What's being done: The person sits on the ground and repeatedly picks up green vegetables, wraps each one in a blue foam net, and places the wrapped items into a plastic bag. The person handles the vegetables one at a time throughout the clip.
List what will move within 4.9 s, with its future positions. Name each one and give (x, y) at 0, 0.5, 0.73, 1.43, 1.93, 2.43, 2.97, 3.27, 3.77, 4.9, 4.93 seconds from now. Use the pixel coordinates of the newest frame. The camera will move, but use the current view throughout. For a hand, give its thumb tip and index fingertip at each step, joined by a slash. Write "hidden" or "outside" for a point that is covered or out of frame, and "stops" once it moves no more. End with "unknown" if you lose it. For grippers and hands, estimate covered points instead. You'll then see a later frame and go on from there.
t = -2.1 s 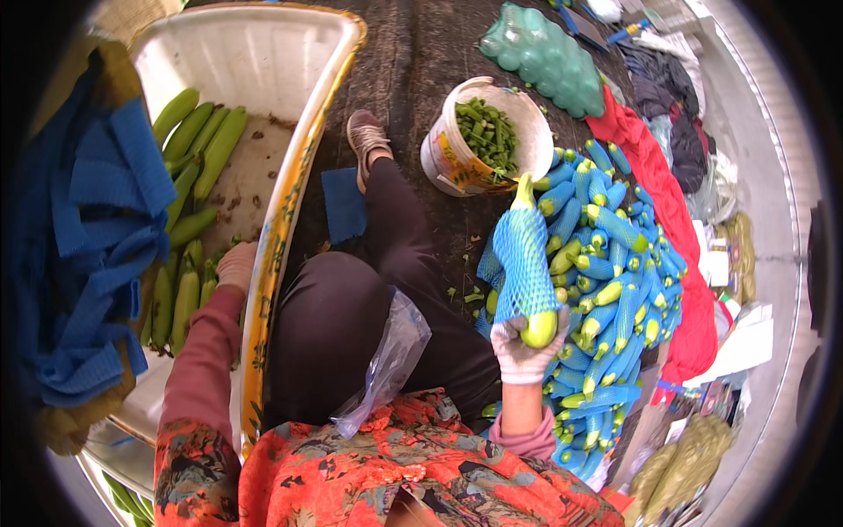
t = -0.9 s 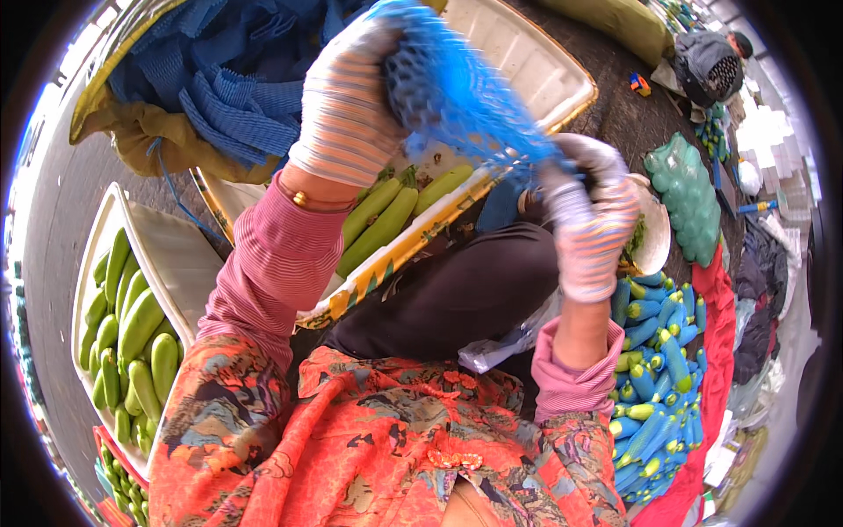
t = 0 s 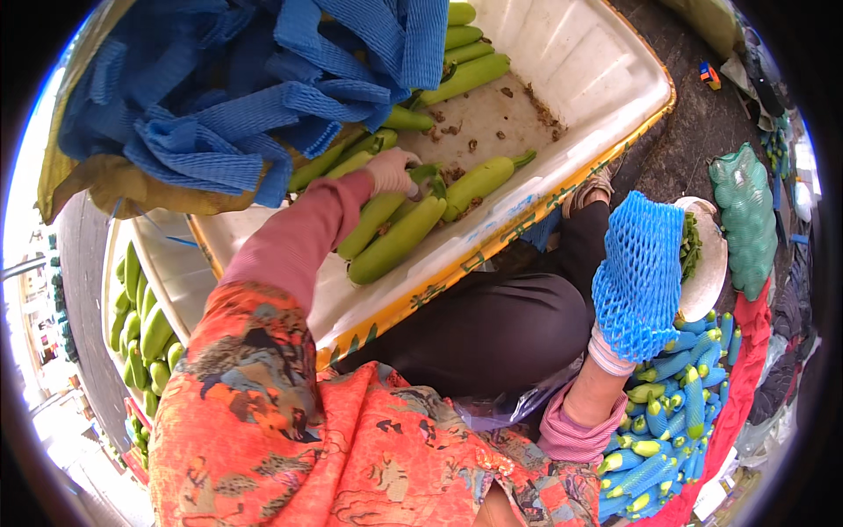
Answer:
blue foam net sleeve: (640, 274) (518, 304) (588, 300) (547, 310) (530, 422) (577, 374) (628, 377) (632, 393) hidden hidden hidden
green gourd: (375, 215) (322, 195) (668, 231) (493, 261) (570, 171) (577, 312) (635, 364) (629, 405) hidden hidden hidden
blue foam net sleeve: hidden hidden hidden hidden hidden hidden (444, 45) (466, 164) (501, 387) (620, 233) (620, 226)
right hand: (615, 263)/(644, 243) (446, 288)/(552, 201) (512, 236)/(572, 207) (504, 281)/(488, 235) (580, 397)/(576, 330) (576, 457)/(586, 366) (606, 397)/(607, 380) (649, 422)/(644, 409) (490, 405)/(519, 377) (606, 222)/(627, 210) (608, 223)/(629, 211)

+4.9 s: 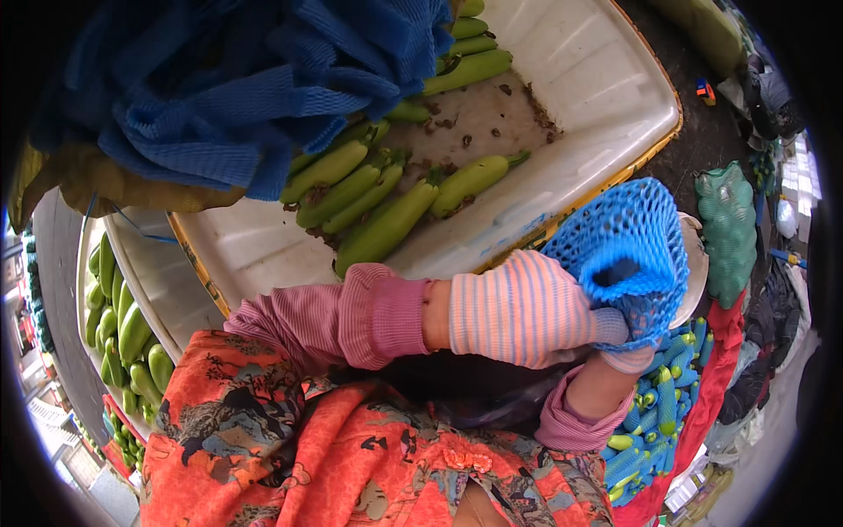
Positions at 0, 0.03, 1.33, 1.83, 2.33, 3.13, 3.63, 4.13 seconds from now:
blue foam net sleeve: (626, 257) (626, 250) (633, 346) (615, 362) (631, 449) (600, 437) (635, 431) hidden
green gourd: (387, 227) (387, 227) outside (681, 477) (731, 490) (635, 422) (640, 455) hidden
blue foam net sleeve: hidden hidden hidden hidden hidden outside (447, 191) (522, 378)
blue foam net sleeve: hidden hidden hidden hidden hidden hidden (431, 98) (449, 118)
left hand: (581, 357)/(608, 334) (583, 353)/(613, 332) (640, 467)/(719, 436) (561, 374)/(556, 181) (590, 512)/(647, 379) (389, 25)/(395, 7) (447, 200)/(450, 174) (510, 359)/(515, 361)
right hand: (610, 241)/(630, 232) (611, 242)/(631, 233) (611, 298)/(597, 237) (660, 337)/(659, 276) (622, 419)/(652, 355) (612, 470)/(616, 432) (645, 448)/(648, 433) (519, 413)/(556, 358)

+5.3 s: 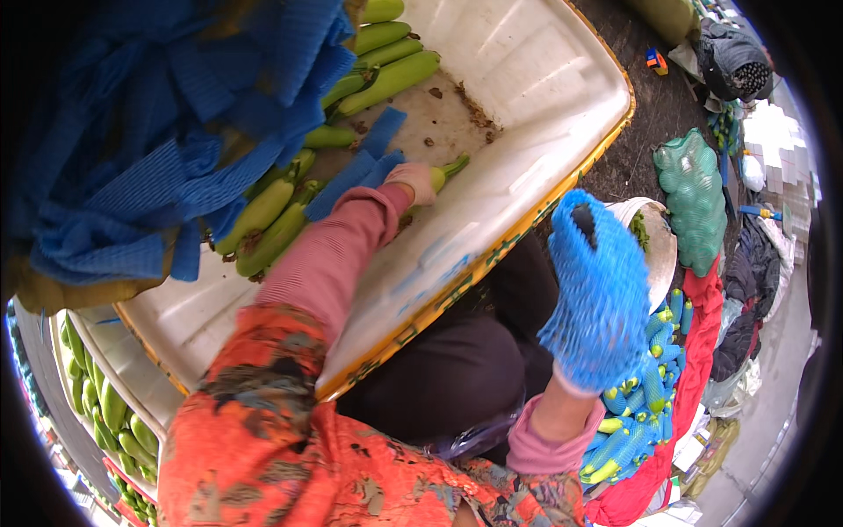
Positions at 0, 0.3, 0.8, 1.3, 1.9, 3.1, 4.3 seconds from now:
blue foam net sleeve: (597, 292) (598, 300) (594, 285) (525, 333) (545, 424) (633, 349) hidden
green gourd: (428, 184) (415, 155) (419, 18) (299, 100) (623, 357) (636, 338) hidden
left hand: (431, 196)/(420, 178) (438, 156)/(428, 124) unknown
right hand: (575, 273)/(591, 250) (568, 269)/(583, 238) (572, 265)/(598, 233) (462, 342)/(468, 319) (545, 412)/(563, 330) (602, 406)/(613, 359) (453, 492)/(473, 480)

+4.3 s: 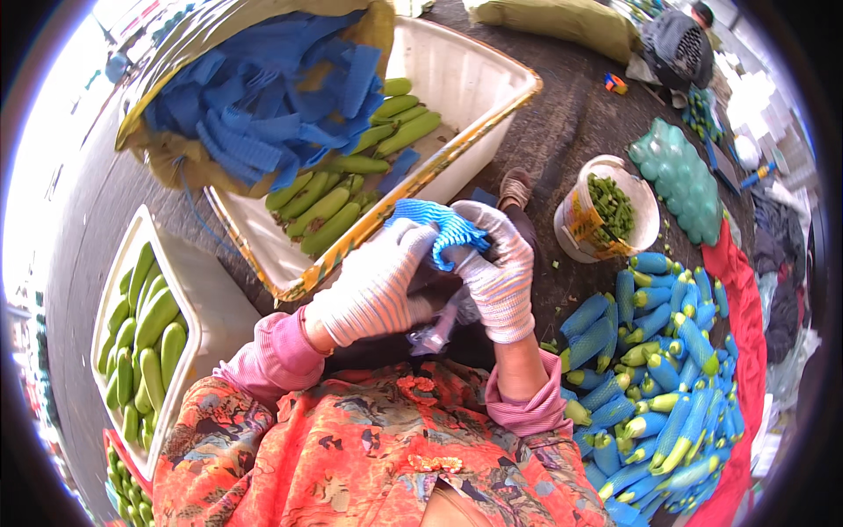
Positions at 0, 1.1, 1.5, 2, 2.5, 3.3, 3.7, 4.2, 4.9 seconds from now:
blue foam net sleeve: (441, 227) (530, 197) (516, 176) (450, 192) (446, 123) (503, 209) (562, 291) (616, 307) hidden
green gourd: hidden (341, 195) (344, 178) (353, 118) (298, 110) (492, 180) (565, 288) (620, 313) hidden
left hand: (442, 283)/(441, 236) (349, 205)/(343, 193) (350, 194)/(353, 167) (293, 86)/(312, 90) (234, 72)/(255, 73) (476, 262)/(481, 242) (408, 177)/(403, 175) (396, 166)/(394, 154) (404, 192)/(409, 167)
right hand: (447, 246)/(453, 210) (552, 182)/(541, 195) (530, 143)/(517, 145) (409, 196)/(405, 170) (405, 129)/(411, 104) (519, 208)/(494, 186) (591, 303)/(569, 294) (647, 309)/(637, 310) (402, 178)/(402, 154)

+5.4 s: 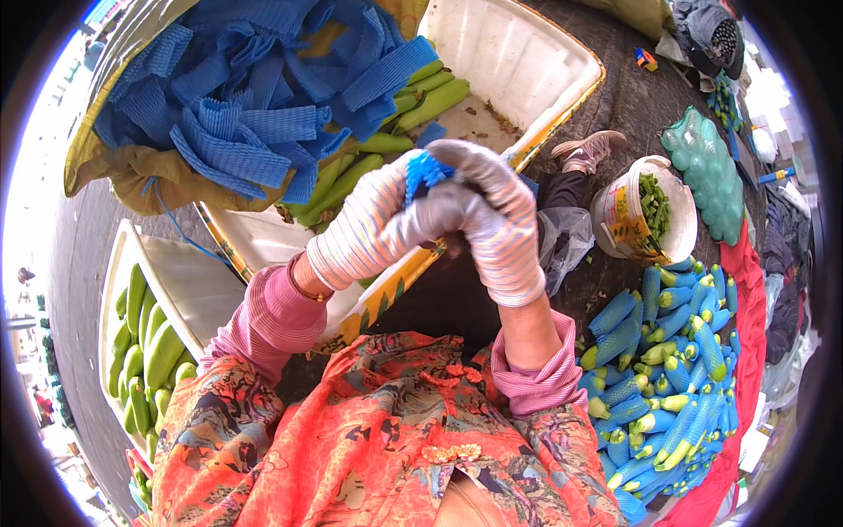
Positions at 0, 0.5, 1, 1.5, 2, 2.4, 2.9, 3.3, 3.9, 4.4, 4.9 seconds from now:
blue foam net sleeve: (425, 174) (518, 125) (570, 214) (526, 273) (578, 254) (635, 314) hidden hidden hidden hidden hidden
green gourd: hidden hidden (356, 224) (500, 119) (594, 216) (652, 305) (736, 375) hidden hidden hidden hidden
blue foam net sleeve: (423, 185) (423, 185) (423, 185) (420, 189) (417, 193) (415, 196) (477, 153) (509, 224) (509, 134) (599, 236) (603, 273)
green gourd: hidden hidden hidden hidden hidden hidden hidden hidden (351, 186) (383, 219) (397, 160)
left hand: (453, 210)/(469, 187) (524, 146)/(520, 134) (360, 237)/(352, 211) (518, 114)/(506, 102) (519, 140)/(520, 125) (420, 187)/(410, 173) (464, 151)/(458, 138) (503, 258)/(506, 231) (574, 225)/(578, 203) (391, 225)/(373, 219) (418, 144)/(418, 145)
right hand: (448, 203)/(440, 158) (547, 206)/(526, 184) (606, 229)/(582, 208) (572, 231)/(530, 200) (628, 308)/(593, 265) (655, 344)/(640, 313) (729, 385)/(732, 372) (502, 235)/(515, 199) (508, 228)/(509, 193) (585, 228)/(585, 214) (581, 241)/(572, 217)

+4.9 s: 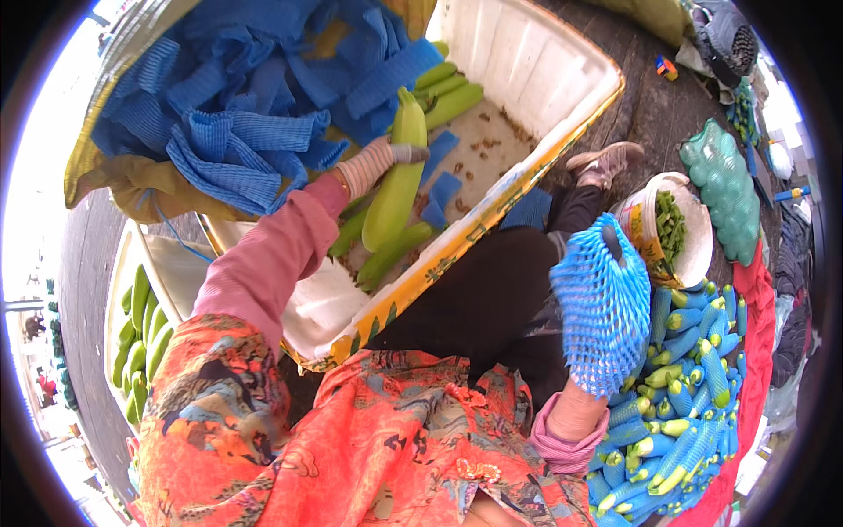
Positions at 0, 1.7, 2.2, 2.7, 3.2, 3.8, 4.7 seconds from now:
blue foam net sleeve: (602, 306) (644, 322) hidden hidden hidden hidden hidden
green gourd: (398, 171) (661, 311) (739, 419) hidden hidden hidden hidden
blue foam net sleeve: (440, 198) (429, 190) (486, 159) (505, 248) (561, 162) (590, 272) (503, 248)
green gourd: (393, 254) hidden hidden hidden hidden (412, 232) (522, 274)
left hand: (416, 157)/(418, 157) (421, 192)/(418, 184) (461, 144)/(487, 137) (493, 266)/(500, 205) (563, 206)/(573, 179) (412, 246)/(409, 228) (525, 172)/(528, 126)
right hand: (580, 270)/(573, 242) (666, 353)/(646, 329) (721, 438)/(728, 432) (506, 230)/(526, 199) (515, 265)/(510, 231) (559, 274)/(578, 228) (575, 276)/(509, 241)

